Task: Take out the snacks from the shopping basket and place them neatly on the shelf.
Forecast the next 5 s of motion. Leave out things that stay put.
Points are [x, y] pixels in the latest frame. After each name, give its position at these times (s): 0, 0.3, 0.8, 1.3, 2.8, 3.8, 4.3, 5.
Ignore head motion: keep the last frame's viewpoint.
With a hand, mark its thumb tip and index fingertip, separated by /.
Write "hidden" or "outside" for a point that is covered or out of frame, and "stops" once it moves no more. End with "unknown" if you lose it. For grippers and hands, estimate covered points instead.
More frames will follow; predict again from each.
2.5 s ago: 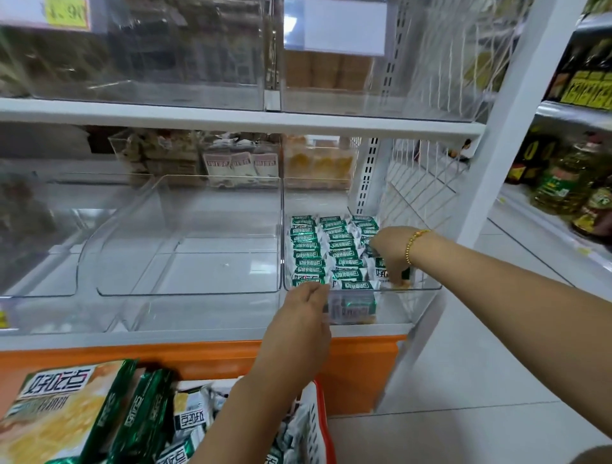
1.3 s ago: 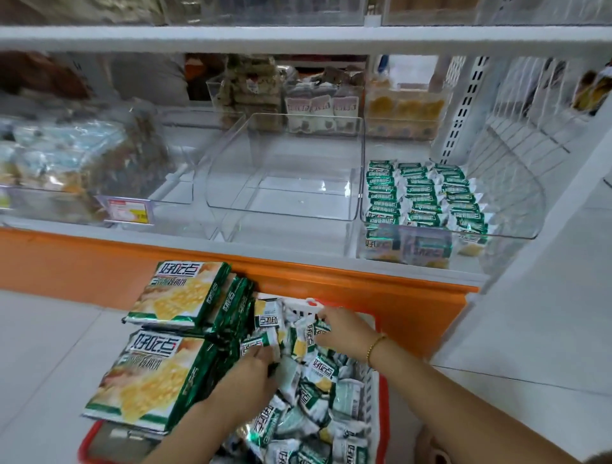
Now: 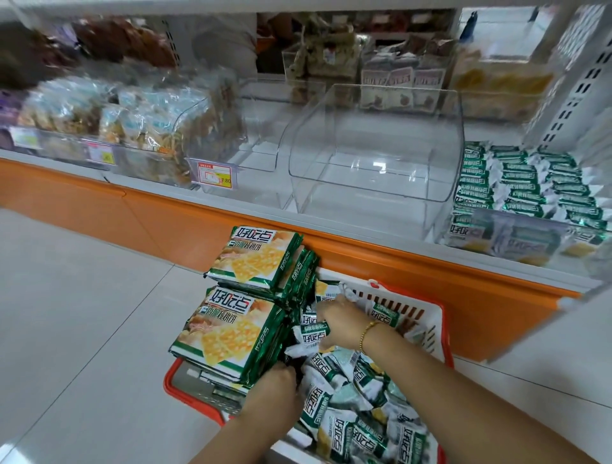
small green and white snack packets: [312, 333] [314, 336] [349, 293] [504, 202] [602, 247] [588, 253] [597, 257] [597, 257]
left hand: [308, 375]/[292, 381] [308, 375]/[294, 379] [362, 324]/[344, 325] [519, 220]/[502, 234] [507, 230]/[519, 189] [500, 248]/[512, 205] [349, 352]/[337, 363] [301, 405]/[318, 374]
right hand: [318, 346]/[320, 316] [320, 352]/[322, 310] [347, 315]/[339, 280] [497, 217]/[484, 176] outside/[591, 221] [566, 245]/outside [438, 319]/[468, 313] [345, 389]/[349, 353]

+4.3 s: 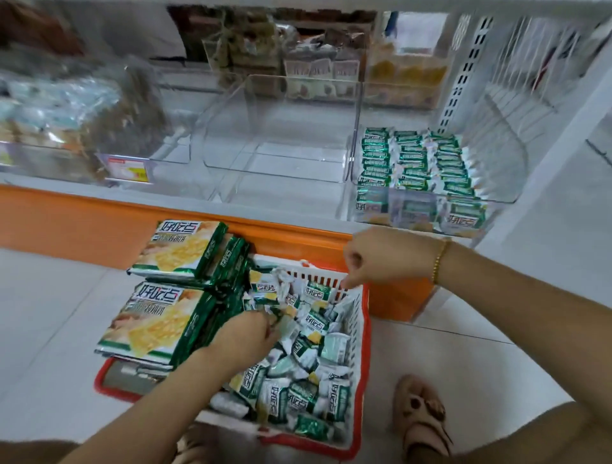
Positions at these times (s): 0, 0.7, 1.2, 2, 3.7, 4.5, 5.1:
small green and white snack packet: hidden [284, 327] [298, 287] [289, 221] [321, 135] stops
small green and white snack packet: hidden [250, 379] [260, 338] [272, 217] hidden hidden hidden
left hand: [274, 326]/[263, 338] [236, 382]/[252, 353] [266, 338]/[254, 323] [287, 229]/[288, 225] [241, 198]/[239, 164] [223, 390]/[234, 359] [244, 362]/[240, 358]
right hand: [337, 285]/[362, 277] [279, 362]/[283, 329] [302, 291]/[296, 287] [289, 223]/[302, 190] [320, 127]/[328, 128] [249, 359]/[275, 347] [255, 326]/[266, 326]

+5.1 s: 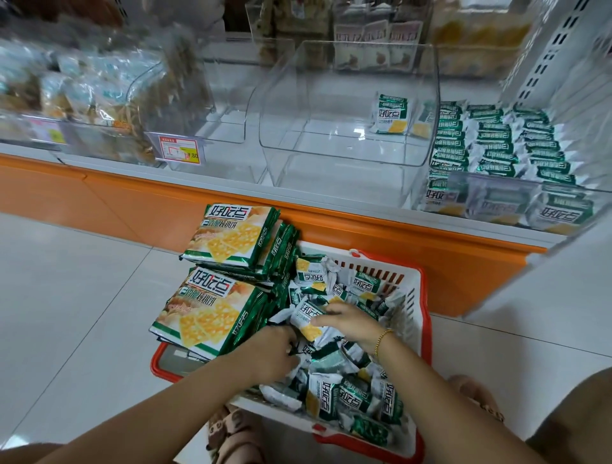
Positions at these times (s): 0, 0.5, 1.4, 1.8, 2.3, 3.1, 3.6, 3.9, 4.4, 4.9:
small green and white snack packets: [311, 320] [339, 288] [360, 180] [379, 92] [385, 120] [387, 124] stops
small green and white snack packets: [323, 395] [323, 395] [323, 395] [323, 395] [323, 395] [323, 395] [323, 395] [321, 392] [333, 348] [325, 271]
left hand: [299, 354]/[293, 348] [330, 282]/[340, 284] [367, 200]/[356, 164] [347, 121]/[331, 111] [342, 147]/[347, 142] [322, 221]/[310, 226] [283, 381]/[271, 377] [277, 401]/[267, 401] [329, 329]/[309, 332] [304, 264]/[310, 276]
right hand: [308, 316]/[316, 316] [347, 294]/[341, 279] [368, 202]/[342, 151] [373, 109]/[375, 93] [384, 137]/[391, 114] [348, 131]/[371, 130] [333, 394]/[337, 359] [320, 408]/[339, 379] [314, 344]/[329, 337] [340, 266]/[335, 254]

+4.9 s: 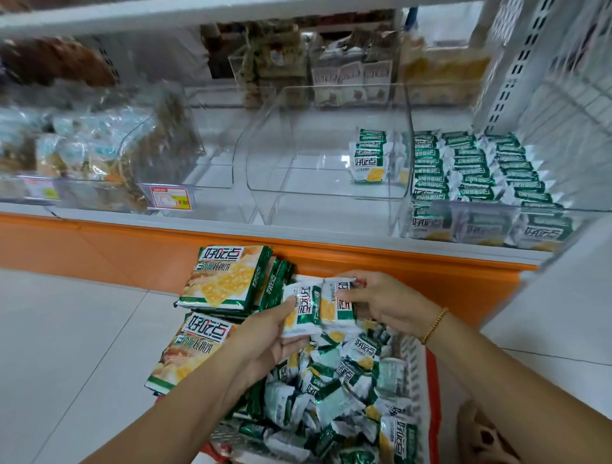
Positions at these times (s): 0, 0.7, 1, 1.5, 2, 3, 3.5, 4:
small green and white snack packets: [321, 305] [326, 170] [356, 148] [369, 172] [370, 177] stops
left hand: [299, 301]/[306, 312] [301, 164]/[325, 172] [325, 202]/[321, 176] [322, 197]/[321, 168] [321, 283]/[300, 296] [263, 446]/[254, 459] [270, 459]/[273, 440] [286, 395]/[287, 382]
right hand: [336, 299]/[330, 287] [309, 182]/[328, 165] [355, 169]/[360, 145] [372, 185]/[376, 158] [327, 221]/[355, 220] [321, 415]/[331, 386] [319, 417]/[332, 386] [337, 402]/[329, 371]

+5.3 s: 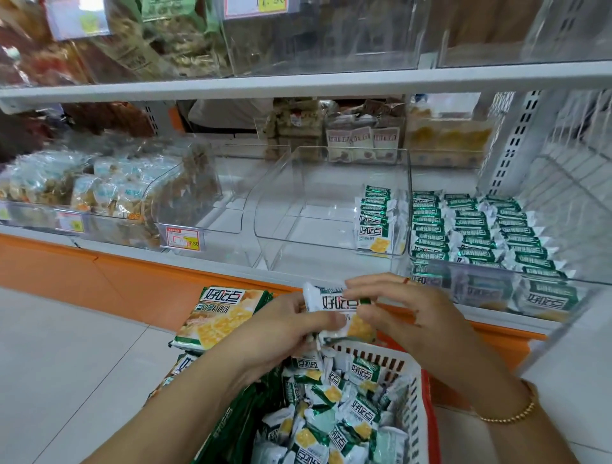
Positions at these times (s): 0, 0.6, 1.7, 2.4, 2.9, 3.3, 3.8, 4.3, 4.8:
small green and white snack packets: [338, 312] [356, 190] [368, 254] stops
small green and white snack packet: hidden hidden hidden hidden hidden hidden [317, 442] [322, 425] [358, 395]
small green and white snack packet: hidden hidden hidden hidden hidden hidden hidden [284, 425] [292, 368]
left hand: [351, 323]/[345, 306] [344, 211]/[323, 204] [325, 367]/[306, 373] outside outside outside outside [279, 445]/outside [301, 387]/[290, 373]
right hand: [354, 308]/[338, 290] [351, 212]/[357, 187] [338, 319]/[358, 308] [342, 441]/[350, 452] [329, 459]/[340, 434] [291, 446]/[309, 415] outside/[323, 461] [321, 449]/[323, 439] [347, 407]/[346, 394]

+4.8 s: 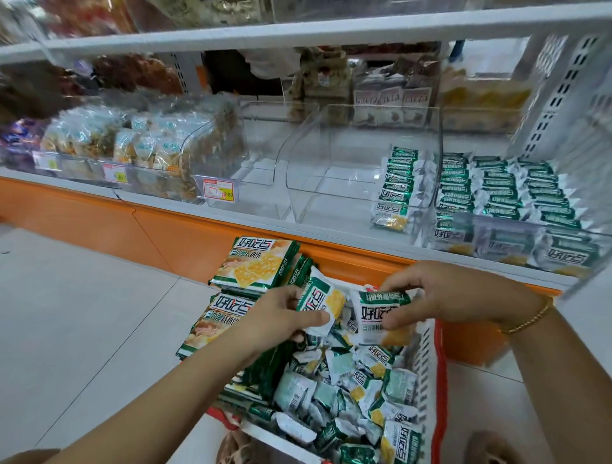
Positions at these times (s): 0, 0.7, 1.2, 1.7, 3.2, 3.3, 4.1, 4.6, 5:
small green and white snack packet: [382, 316] [394, 205] [388, 176] [388, 215] [386, 220] [386, 220] [392, 225] stops
small green and white snack packet: [320, 301] [388, 199] [383, 171] [386, 207] hidden hidden hidden [395, 214] [395, 214]
left hand: [329, 316]/[318, 307] [384, 211]/[383, 205] [350, 202]/[351, 184] [348, 199]/[353, 182] [390, 199]/[373, 218] [377, 196]/[360, 211] [375, 161]/[361, 183] [286, 313]/[279, 291] [272, 316]/[267, 298]
right hand: [374, 322]/[371, 317] [394, 204]/[409, 193] [375, 182]/[401, 160] [379, 225]/[394, 205] [410, 203]/[415, 190] [398, 204]/[398, 193] [393, 208]/[417, 194] [334, 316]/[348, 283] [323, 316]/[334, 293]

